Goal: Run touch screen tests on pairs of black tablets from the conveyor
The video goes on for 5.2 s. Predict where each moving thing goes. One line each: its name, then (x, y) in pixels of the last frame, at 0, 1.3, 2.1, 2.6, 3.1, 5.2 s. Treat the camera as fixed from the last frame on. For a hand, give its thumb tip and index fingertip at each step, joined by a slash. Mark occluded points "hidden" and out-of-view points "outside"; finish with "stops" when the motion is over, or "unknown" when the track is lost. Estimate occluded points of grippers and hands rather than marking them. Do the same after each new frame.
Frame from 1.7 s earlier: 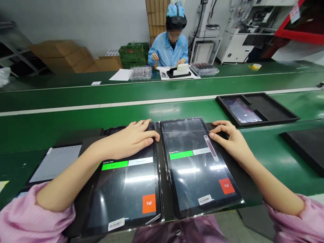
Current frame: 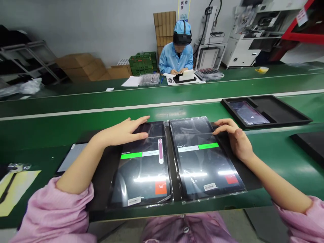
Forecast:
black foam tray with two tablets: (172, 160) (172, 160) (172, 160) (171, 161) (170, 160) (282, 145)
left hand: (150, 134)/(150, 117) (157, 140)/(160, 125) (153, 133)/(159, 120) (95, 159)/(99, 158) (150, 144)/(152, 133) (253, 142)/(226, 133)
right hand: (238, 129)/(212, 135) (207, 127)/(205, 123) (220, 124)/(220, 117) (247, 169)/(236, 164) (246, 167)/(235, 162) (322, 158)/(315, 165)

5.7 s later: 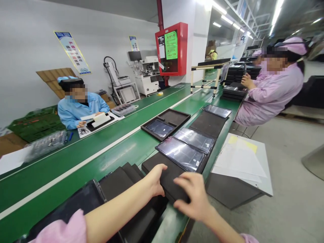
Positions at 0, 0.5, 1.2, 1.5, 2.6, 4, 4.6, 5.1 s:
black foam tray with two tablets: (182, 152) (181, 152) (101, 223) stops
black foam tray with two tablets: (76, 206) (76, 206) (76, 206) outside outside outside stops
left hand: (167, 167)/(169, 170) (145, 181)/(155, 177) outside outside unknown
right hand: (176, 192)/(176, 178) (170, 192)/(166, 185) (167, 156)/(164, 153) (108, 219)/(107, 194) (149, 194)/(152, 186) (123, 197)/(116, 194) (126, 191)/(120, 188) (109, 184)/(105, 185)

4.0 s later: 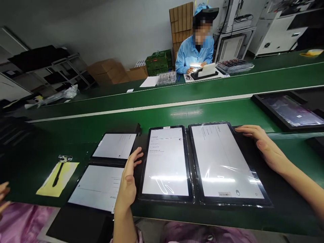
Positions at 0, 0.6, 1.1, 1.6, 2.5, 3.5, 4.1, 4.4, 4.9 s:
left hand: (128, 175)/(141, 149) (130, 173)/(146, 158) (119, 174)/(131, 145) (125, 185)/(148, 164) (124, 180)/(144, 160) (136, 169)/(136, 144) (183, 145)/(186, 125) (187, 149)/(189, 125) (171, 128)/(173, 129)
right hand: (258, 142)/(235, 133) (258, 139)/(239, 131) (239, 122)/(217, 120) (256, 131)/(230, 129) (283, 171)/(249, 150) (236, 168)/(215, 153) (232, 118)/(213, 125) (227, 116)/(212, 124) (237, 108)/(216, 121)

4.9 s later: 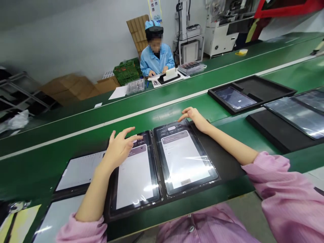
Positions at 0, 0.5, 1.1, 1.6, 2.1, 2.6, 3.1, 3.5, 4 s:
left hand: (132, 140)/(141, 139) (145, 132)/(142, 134) (147, 133)/(143, 134) (146, 136)/(142, 133) (139, 152)/(144, 131) (140, 145)/(144, 133) (151, 146)/(152, 147) (147, 158)/(152, 138) (150, 146)/(153, 148)
right hand: (187, 108)/(178, 122) (181, 107)/(176, 116) (171, 119)/(179, 123) (168, 120)/(181, 116) (173, 131)/(174, 124) (180, 138)/(170, 116) (190, 134)/(191, 132) (189, 133)/(192, 132) (192, 132)/(195, 133)

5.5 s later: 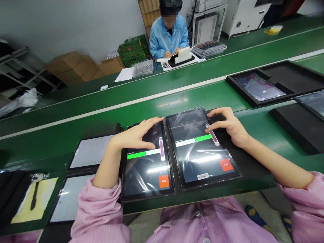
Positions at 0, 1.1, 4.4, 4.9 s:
black foam tray with two tablets: (172, 154) (172, 154) (241, 121) (267, 122)
left hand: (159, 148)/(163, 119) (125, 121)/(136, 125) (222, 103)/(201, 102) unknown
right hand: (228, 129)/(205, 134) (244, 115)/(240, 132) (310, 132)/(305, 132) (262, 148)/(246, 147)

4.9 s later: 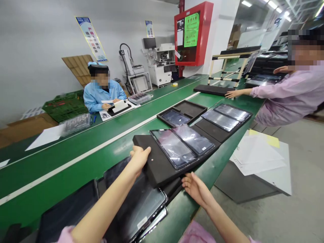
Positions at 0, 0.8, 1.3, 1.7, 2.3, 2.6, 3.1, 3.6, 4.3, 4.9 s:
black foam tray with two tablets: (179, 153) (202, 144) stops
black foam tray with two tablets: (104, 205) (104, 205) (104, 205) (116, 218) (114, 224) (115, 229) (112, 230) stops

